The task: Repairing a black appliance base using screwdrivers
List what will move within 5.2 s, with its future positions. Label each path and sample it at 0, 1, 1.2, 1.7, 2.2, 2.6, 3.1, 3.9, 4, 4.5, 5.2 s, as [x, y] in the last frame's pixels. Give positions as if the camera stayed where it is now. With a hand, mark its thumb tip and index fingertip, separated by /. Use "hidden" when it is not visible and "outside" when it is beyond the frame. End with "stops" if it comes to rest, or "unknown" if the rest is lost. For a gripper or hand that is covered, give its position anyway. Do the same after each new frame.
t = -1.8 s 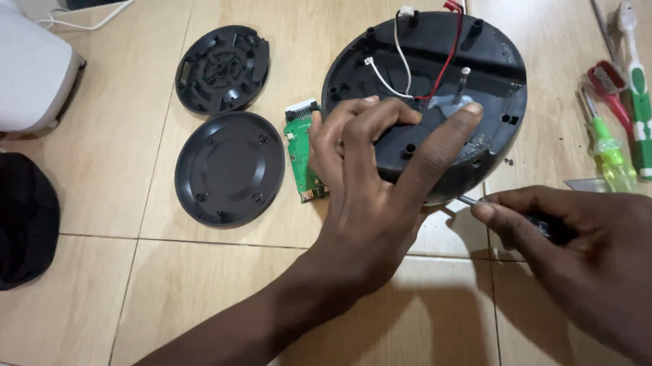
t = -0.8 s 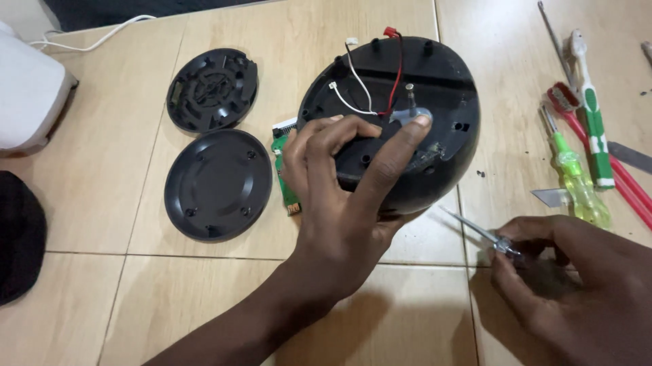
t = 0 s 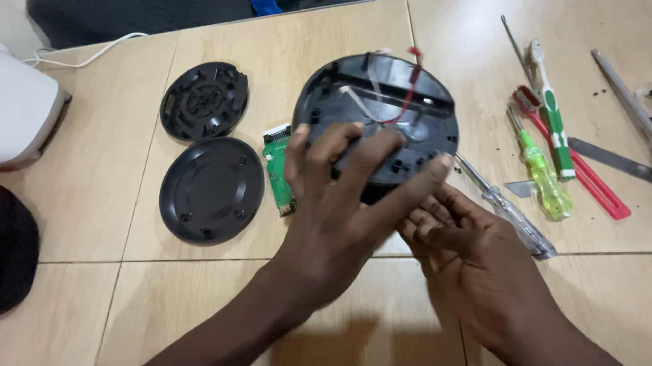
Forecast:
black appliance base with wires: [377, 124] [383, 131] [385, 124] [361, 115] [357, 132] [351, 132] [338, 124] [344, 115] [345, 117] [349, 123] [359, 124]
clear-handled screwdriver: [506, 209] [506, 209] [506, 209] [506, 209] [506, 209] [506, 209] [507, 206] [507, 203] [507, 214] [479, 213] [492, 208]
small metal screw: hidden hidden hidden [433, 201] [422, 194] [415, 190] hidden hidden hidden hidden hidden
left hand: [410, 194]/[443, 167] [437, 211]/[462, 189] [432, 208]/[452, 184] [391, 171]/[399, 146] [382, 184]/[380, 130] [382, 179]/[376, 130] [374, 176]/[358, 121] [360, 191]/[324, 102] [368, 187]/[335, 102] [373, 179]/[362, 117] [405, 166]/[376, 122]
right hand: [423, 225]/[419, 170] [411, 225]/[410, 208] [431, 209]/[426, 194] [441, 200]/[446, 190] [432, 198]/[439, 192] [422, 184]/[424, 187] [411, 178]/[416, 174] [529, 220]/[518, 195] [530, 231]/[519, 202] [498, 234]/[491, 198] [494, 221]/[502, 193]

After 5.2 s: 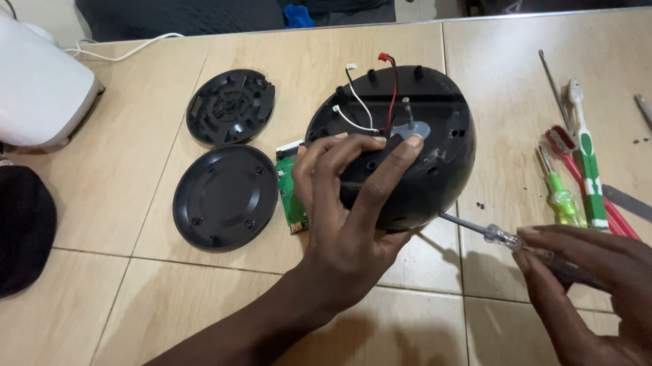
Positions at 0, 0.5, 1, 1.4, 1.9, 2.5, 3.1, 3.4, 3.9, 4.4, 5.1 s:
black appliance base with wires: [391, 146] [384, 143] [377, 141] [380, 143] [383, 140] [388, 146] [391, 144] [389, 143] [389, 144] stops
clear-handled screwdriver: [520, 245] [492, 222] [480, 224] [480, 226] [491, 229] [518, 242] [512, 233] [502, 239] [499, 231] [490, 233] [511, 231]
left hand: [433, 193]/[411, 148] [421, 186]/[402, 143] [414, 183]/[395, 139] [408, 189]/[399, 141] [414, 190]/[400, 140] [427, 191]/[406, 143] [429, 194]/[410, 142] [423, 196]/[405, 143] [421, 194]/[408, 144] [423, 197]/[407, 142] [433, 199]/[411, 141]
right hand: [521, 259]/[531, 231] [487, 223]/[489, 210] [480, 218]/[472, 210] [474, 219]/[470, 209] [473, 228]/[473, 207] [502, 232]/[494, 220] [479, 217]/[479, 212] [479, 227]/[479, 219] [471, 220]/[474, 230] [469, 238]/[475, 215] [471, 217]/[475, 222]

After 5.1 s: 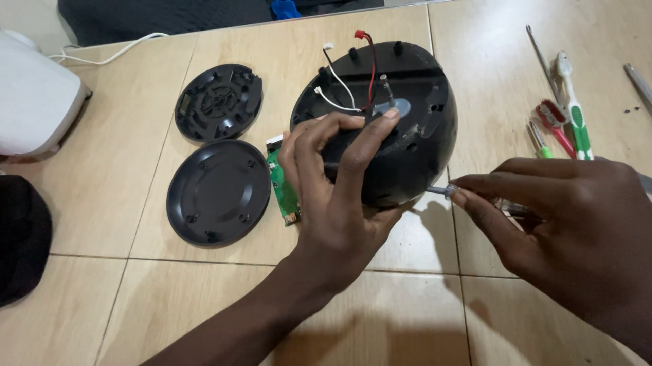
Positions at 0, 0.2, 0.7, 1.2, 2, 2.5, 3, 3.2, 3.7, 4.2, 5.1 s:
clear-handled screwdriver: [489, 201] [485, 198] [483, 201] [473, 201] [486, 206] [482, 199] [472, 202] [478, 205] [480, 207] [467, 202] [470, 208]
left hand: [419, 179]/[389, 119] [415, 180]/[388, 118] [411, 173]/[388, 122] [403, 175]/[387, 120] [397, 175]/[387, 121] [407, 177]/[389, 125] [404, 176]/[386, 123] [396, 179]/[386, 124] [399, 182]/[385, 126] [393, 182]/[386, 122] [387, 187]/[387, 121]
right hand: [456, 194]/[461, 199] [456, 195]/[456, 184] [454, 189]/[465, 228] [451, 203]/[460, 192] [458, 205]/[462, 196] [450, 186]/[462, 215] [439, 196]/[447, 187] [447, 196]/[458, 182] [443, 200]/[457, 217] [447, 194]/[453, 191] [444, 211]/[446, 199]

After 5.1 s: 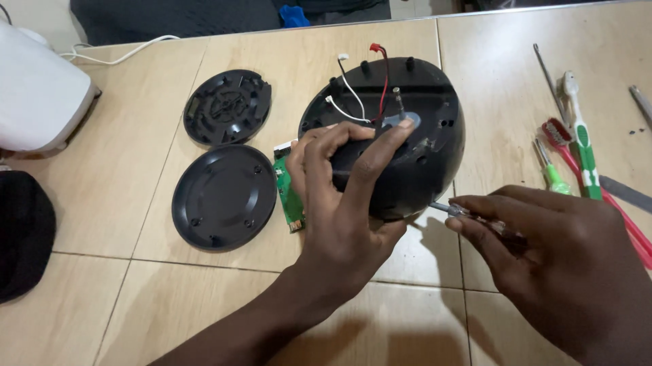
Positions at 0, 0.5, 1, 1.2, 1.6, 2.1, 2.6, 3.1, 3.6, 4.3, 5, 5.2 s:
black appliance base with wires: [383, 137] [383, 146] [385, 148] stops
clear-handled screwdriver: [481, 222] [455, 224] [494, 242] [494, 244] [484, 244] [480, 243] [490, 240] [464, 238] [479, 244] [490, 235] [455, 231] [483, 235]
left hand: [398, 198]/[403, 133] [398, 204]/[399, 142] [394, 216]/[402, 152] [391, 214]/[400, 152] [386, 216]/[403, 151] [411, 213]/[405, 153] [403, 205]/[405, 154] [395, 205]/[398, 149] [389, 213]/[400, 150] [401, 209]/[399, 154] [396, 216]/[402, 152] [396, 207]/[404, 153]
right hand: [454, 224]/[456, 212] [463, 224]/[462, 235] [466, 240]/[475, 227] [476, 242]/[469, 230] [457, 237]/[458, 245] [477, 242]/[469, 228] [463, 223]/[460, 234] [453, 235]/[452, 218] [448, 233]/[460, 218] [452, 218]/[460, 245] [452, 234]/[449, 219] [463, 217]/[489, 268]

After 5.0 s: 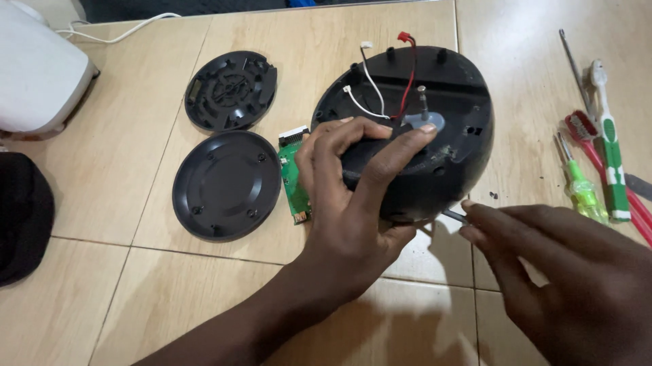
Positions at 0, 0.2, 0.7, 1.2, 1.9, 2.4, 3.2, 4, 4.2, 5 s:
clear-handled screwdriver: [474, 224] [501, 228] [499, 239] [517, 240] [500, 240] [497, 239] [504, 233] [495, 236] [501, 236] [493, 232]
left hand: [409, 205]/[422, 137] [409, 197]/[425, 138] [416, 200]/[421, 137] [419, 202]/[425, 140] [399, 204]/[429, 142] [399, 201]/[425, 139] [411, 195]/[429, 140] [391, 207]/[423, 137] stops
right hand: [469, 226]/[468, 210] [480, 208]/[505, 263] [473, 237]/[464, 215] [489, 223]/[486, 225] [469, 225]/[474, 224] [465, 223]/[473, 222] [470, 222]/[478, 241] [463, 217]/[471, 216] [459, 224]/[469, 211] [463, 223]/[466, 213]

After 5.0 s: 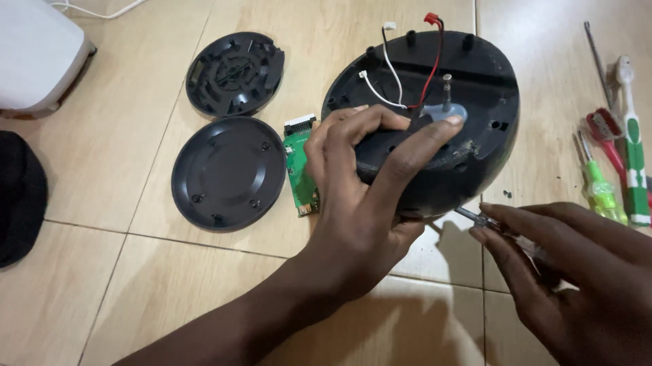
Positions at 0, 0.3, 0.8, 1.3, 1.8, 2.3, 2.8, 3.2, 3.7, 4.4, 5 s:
clear-handled screwdriver: [512, 236] [531, 239] [517, 241] [517, 238] [520, 243] [510, 242] [514, 236] [488, 225] [506, 238] [473, 230] [512, 246]
left hand: [402, 204]/[446, 129] [420, 191]/[450, 128] [405, 199]/[451, 131] [414, 195]/[447, 125] [403, 202]/[446, 130] [408, 198]/[444, 128] [412, 197]/[446, 128] [413, 197]/[445, 128] [400, 202]/[447, 125] [405, 203]/[446, 135] [432, 198]/[440, 135]
right hand: [480, 225]/[484, 214] [509, 211]/[511, 243] [480, 223]/[490, 217] [484, 215]/[482, 217] [479, 230]/[491, 214] [478, 220]/[484, 220] [480, 218]/[483, 224] [486, 231]/[480, 215] [474, 237]/[477, 213] [486, 255]/[479, 212] [489, 244]/[492, 243]

